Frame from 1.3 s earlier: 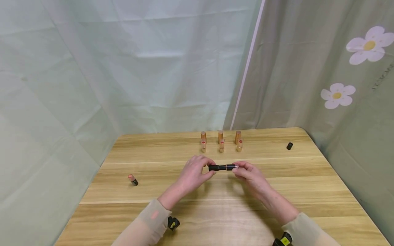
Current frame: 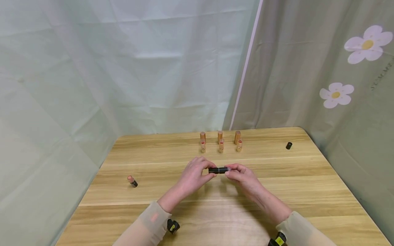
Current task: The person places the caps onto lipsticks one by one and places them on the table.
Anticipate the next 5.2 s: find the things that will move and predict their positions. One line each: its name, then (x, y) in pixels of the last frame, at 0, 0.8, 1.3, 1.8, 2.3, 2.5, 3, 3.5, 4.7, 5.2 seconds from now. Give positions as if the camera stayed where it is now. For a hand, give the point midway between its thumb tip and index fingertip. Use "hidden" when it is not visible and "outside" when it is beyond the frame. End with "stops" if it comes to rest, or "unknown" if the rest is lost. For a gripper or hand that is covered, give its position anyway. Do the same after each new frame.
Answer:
black lipstick body: (214, 170) (215, 171) (217, 167) (225, 167) (241, 159) stops
black lipstick cap with red top: (224, 170) (224, 170) (225, 163) (232, 161) (244, 153) stops
left hand: (209, 173) (211, 174) (212, 170) (213, 171) (215, 187) (216, 193) (217, 194) (221, 190) (242, 192) unknown
right hand: (218, 171) (219, 172) (218, 166) (224, 165) (236, 157) (236, 156) (236, 155) (250, 150) (285, 145) (284, 145)

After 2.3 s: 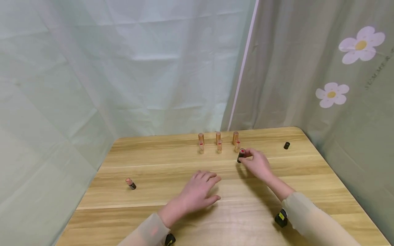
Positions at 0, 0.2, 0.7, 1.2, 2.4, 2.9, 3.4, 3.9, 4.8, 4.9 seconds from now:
plain black lipstick cap: (287, 146) (287, 146) (287, 146) (287, 146) (287, 144) (288, 144) (278, 145) (268, 154) (234, 165) (232, 165)
left hand: (214, 188) (215, 194) (216, 194) (220, 191) (240, 192) unknown
right hand: (235, 157) (235, 156) (235, 156) (248, 150) (283, 145) (282, 145) (272, 146) (262, 154) (229, 166) (226, 166)

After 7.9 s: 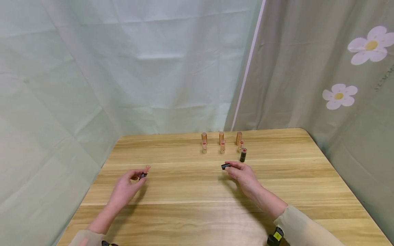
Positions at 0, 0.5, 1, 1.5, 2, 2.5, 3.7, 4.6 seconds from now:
pink lipstick with black base: (144, 174) (156, 175) (175, 172) (195, 172) (202, 172) (204, 172) (207, 176) (215, 169)
plain black lipstick cap: (226, 166) (228, 166) (226, 166) (224, 168) (219, 171) (217, 171) (216, 171) (216, 163)
left hand: (138, 175) (149, 177) (168, 175) (189, 175) (196, 175) (198, 175) (204, 178) (210, 171)
right hand: (219, 166) (221, 166) (219, 167) (217, 169) (212, 171) (209, 172) (209, 170) (248, 164)

